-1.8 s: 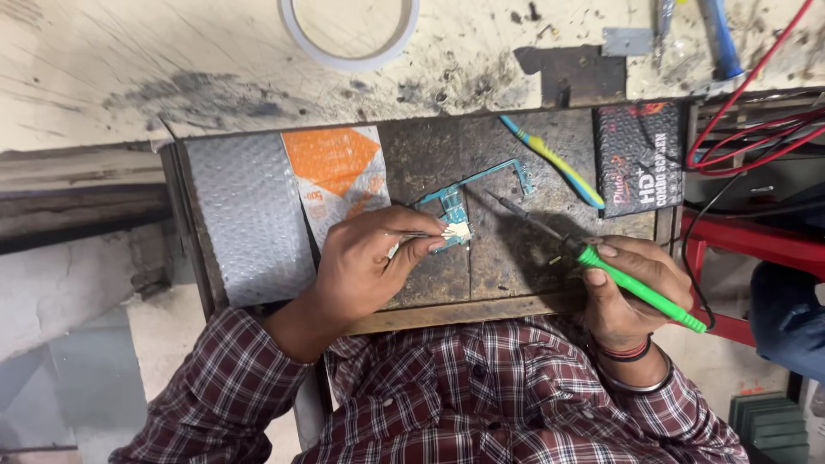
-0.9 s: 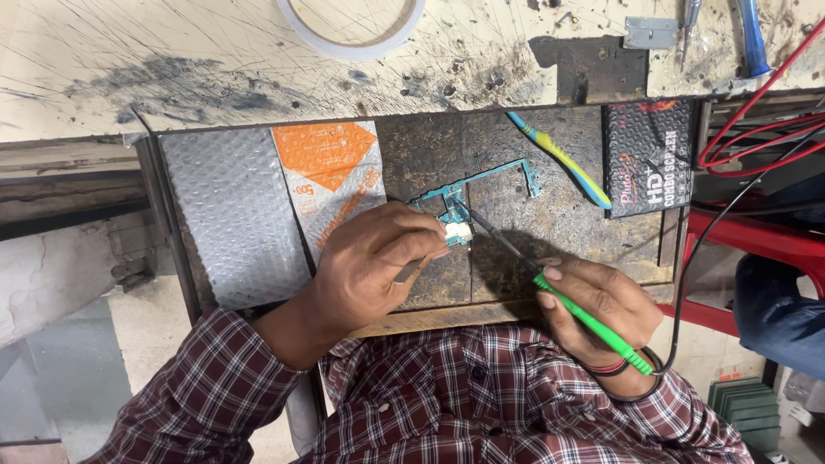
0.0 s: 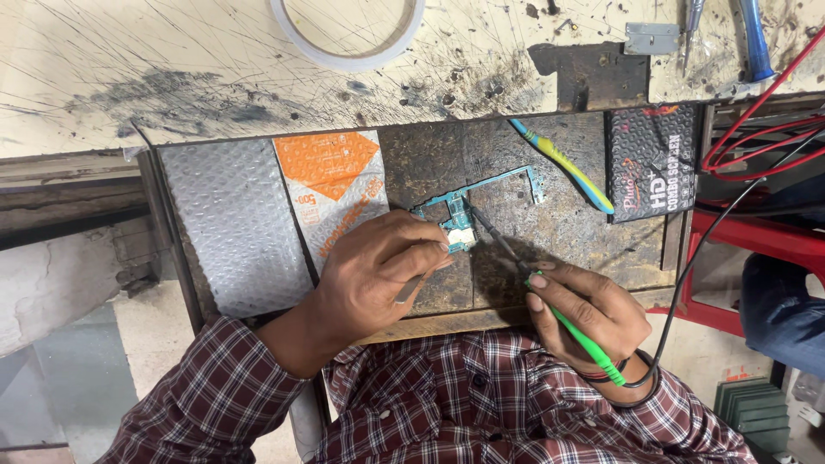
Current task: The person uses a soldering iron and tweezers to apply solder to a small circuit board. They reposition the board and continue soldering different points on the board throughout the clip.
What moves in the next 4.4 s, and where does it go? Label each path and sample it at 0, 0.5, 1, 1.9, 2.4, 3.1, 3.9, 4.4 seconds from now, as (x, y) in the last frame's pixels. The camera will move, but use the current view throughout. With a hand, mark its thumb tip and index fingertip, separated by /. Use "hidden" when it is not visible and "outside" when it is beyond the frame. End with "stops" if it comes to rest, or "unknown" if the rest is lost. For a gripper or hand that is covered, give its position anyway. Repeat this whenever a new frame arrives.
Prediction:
teal L-shaped circuit board: (458, 209) (458, 207) (458, 201) (457, 195) (460, 195) stops
left hand: (452, 268)/(443, 257) (449, 266)/(442, 253) (449, 260)/(444, 249) (447, 254)/(441, 242) (447, 254)/(443, 242) stops

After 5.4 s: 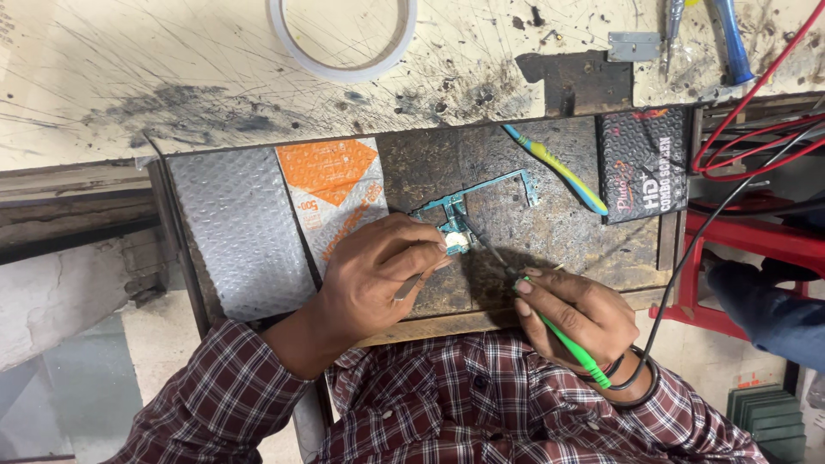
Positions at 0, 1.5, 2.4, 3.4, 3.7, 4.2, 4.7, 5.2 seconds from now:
green-handled soldering iron: (527, 294) (539, 294) (540, 295) (546, 296) (545, 299) (552, 296) stops
metal tweezers: (410, 284) (414, 285) (417, 284) (423, 284) stops
teal L-shaped circuit board: (455, 211) (461, 212) (463, 212) (469, 211) (472, 212) stops
left hand: (445, 266)/(440, 254) (451, 267)/(445, 257) (454, 267)/(448, 256) (459, 268)/(455, 255) stops
right hand: (521, 293)/(523, 284) (533, 291)/(537, 282) (533, 291)/(536, 281) (540, 292)/(544, 283) (540, 295)/(544, 286) (546, 294)/(551, 285) stops

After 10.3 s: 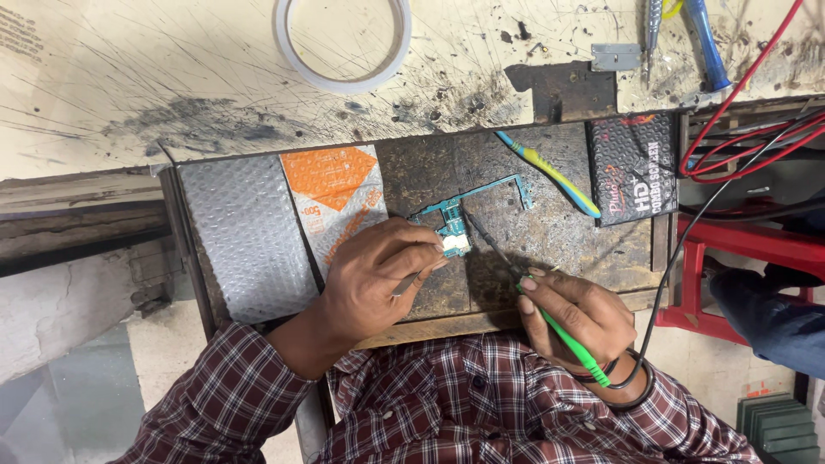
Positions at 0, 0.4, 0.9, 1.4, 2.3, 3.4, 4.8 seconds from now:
green-handled soldering iron: (528, 294) (526, 296) (552, 275) (542, 235) (533, 277) (526, 268) (523, 258)
metal tweezers: (407, 281) (409, 282) (412, 274) (414, 248) (403, 259) (399, 230) (396, 219)
teal L-shaped circuit board: (452, 214) (453, 215) (455, 213) (445, 202) (441, 205) (440, 188) (435, 182)
left hand: (442, 266)/(437, 257) (443, 267)/(438, 258) (446, 262)/(436, 256) (442, 246)/(436, 240) (434, 246)/(427, 244) (426, 227)/(422, 222) (421, 215)/(417, 211)
right hand: (524, 289)/(528, 280) (521, 293)/(525, 283) (552, 270)/(557, 266) (539, 233)/(545, 222) (528, 271)/(531, 263) (516, 260)/(516, 248) (513, 250)/(512, 239)

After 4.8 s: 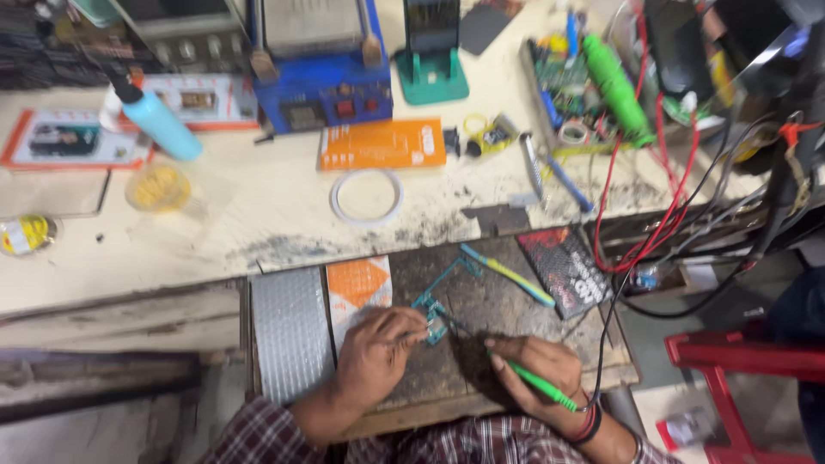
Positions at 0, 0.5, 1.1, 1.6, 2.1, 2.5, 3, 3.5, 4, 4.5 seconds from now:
metal tweezers: (402, 336) (400, 350) (401, 347) (401, 348) (401, 350) (401, 350) (388, 349) (383, 349) (396, 343) (396, 346)
left hand: (422, 332)/(418, 328) (424, 345)/(418, 343) (423, 343)/(419, 337) (423, 346)/(418, 338) (425, 346)/(418, 340) (425, 345)/(418, 344) (409, 344)/(411, 337) (410, 343)/(407, 338) (421, 340)/(415, 335) (422, 341)/(415, 339)
right hand: (497, 354)/(493, 343) (501, 364)/(499, 352) (501, 364)/(500, 353) (503, 365)/(500, 353) (503, 365)/(500, 353) (502, 368)/(499, 355) (500, 371)/(495, 360) (498, 371)/(492, 358) (501, 367)/(495, 352) (502, 364)/(498, 351)

